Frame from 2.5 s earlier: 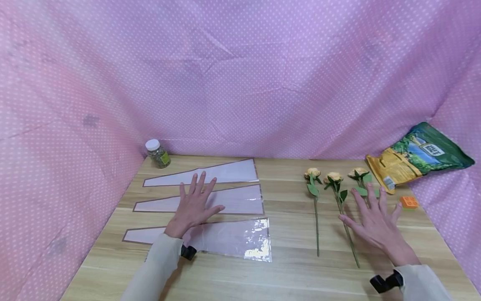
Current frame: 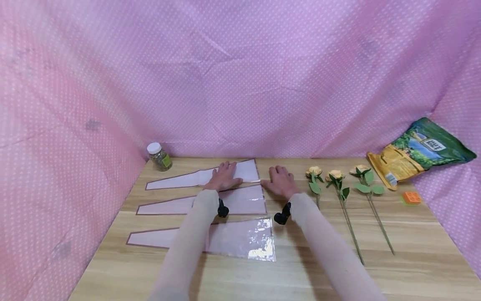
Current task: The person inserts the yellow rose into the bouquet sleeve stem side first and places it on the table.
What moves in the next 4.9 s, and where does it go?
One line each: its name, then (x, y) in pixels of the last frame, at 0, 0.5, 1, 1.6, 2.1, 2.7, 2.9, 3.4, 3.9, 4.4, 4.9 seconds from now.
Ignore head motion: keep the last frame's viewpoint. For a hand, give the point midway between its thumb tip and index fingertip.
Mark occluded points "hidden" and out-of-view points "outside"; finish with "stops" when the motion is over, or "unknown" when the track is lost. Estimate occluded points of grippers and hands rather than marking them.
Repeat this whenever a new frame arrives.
right hand: (264, 179) (264, 176) (261, 176) (255, 173) (252, 173) (246, 163) (247, 157) (253, 156) (254, 155) (251, 156) (243, 164)

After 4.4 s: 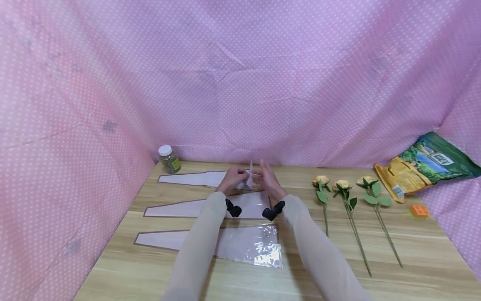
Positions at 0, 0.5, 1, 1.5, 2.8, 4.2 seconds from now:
right hand: (260, 162) (251, 170) (249, 172) (251, 172) (255, 171) (261, 172)

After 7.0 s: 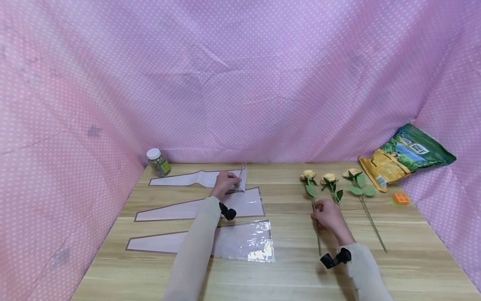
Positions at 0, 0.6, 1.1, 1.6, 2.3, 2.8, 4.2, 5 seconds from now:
yellow rose: (313, 200) (315, 186) (325, 171) (328, 160) (316, 151) (304, 152) (277, 158) (272, 163)
left hand: (239, 182) (239, 182) (239, 183) (239, 183) (239, 182) (240, 182) (244, 180) (249, 179)
right hand: (314, 212) (316, 198) (320, 182) (321, 168) (306, 154) (291, 156) (268, 161) (266, 165)

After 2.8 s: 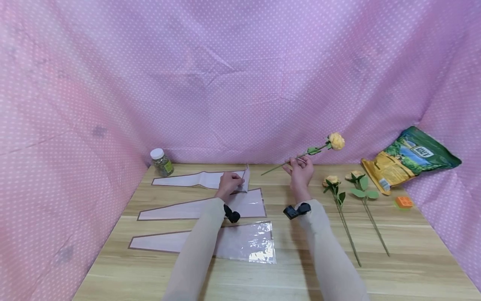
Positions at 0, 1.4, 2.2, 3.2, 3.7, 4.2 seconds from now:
yellow rose: (306, 154) (279, 159) (274, 164) (271, 166) stops
left hand: (242, 182) (246, 181) (251, 180) stops
right hand: (293, 157) (270, 162) (268, 166) stops

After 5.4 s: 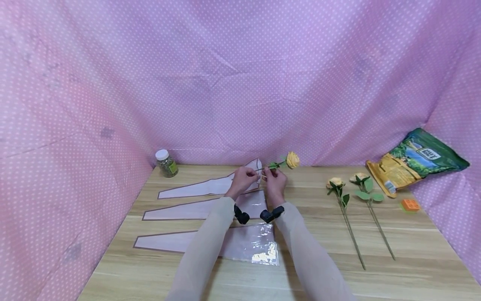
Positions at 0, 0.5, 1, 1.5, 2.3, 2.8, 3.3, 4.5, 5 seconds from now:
yellow rose: (265, 169) (265, 168) (265, 168) (264, 168) (265, 169) (264, 170) (262, 172) (257, 172) (254, 172)
right hand: (265, 168) (273, 162) (276, 162) (277, 162) (278, 163) (278, 164) (274, 165) (269, 165) (266, 166)

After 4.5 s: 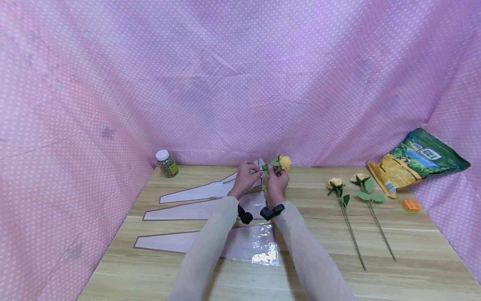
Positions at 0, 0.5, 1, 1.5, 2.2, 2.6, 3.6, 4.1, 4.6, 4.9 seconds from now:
yellow rose: (258, 172) (254, 172) (253, 173) (253, 173) (253, 173) (248, 175) (245, 177) stops
clear tapered bouquet sleeve: (218, 188) (216, 192) (216, 194) stops
left hand: (260, 175) (260, 175) (259, 175) (259, 175) (259, 176) (260, 175) (263, 173) (254, 174) (249, 177) (248, 177)
right hand: (270, 165) (266, 166) (271, 164) (280, 162) (282, 160) (276, 161) (273, 162) stops

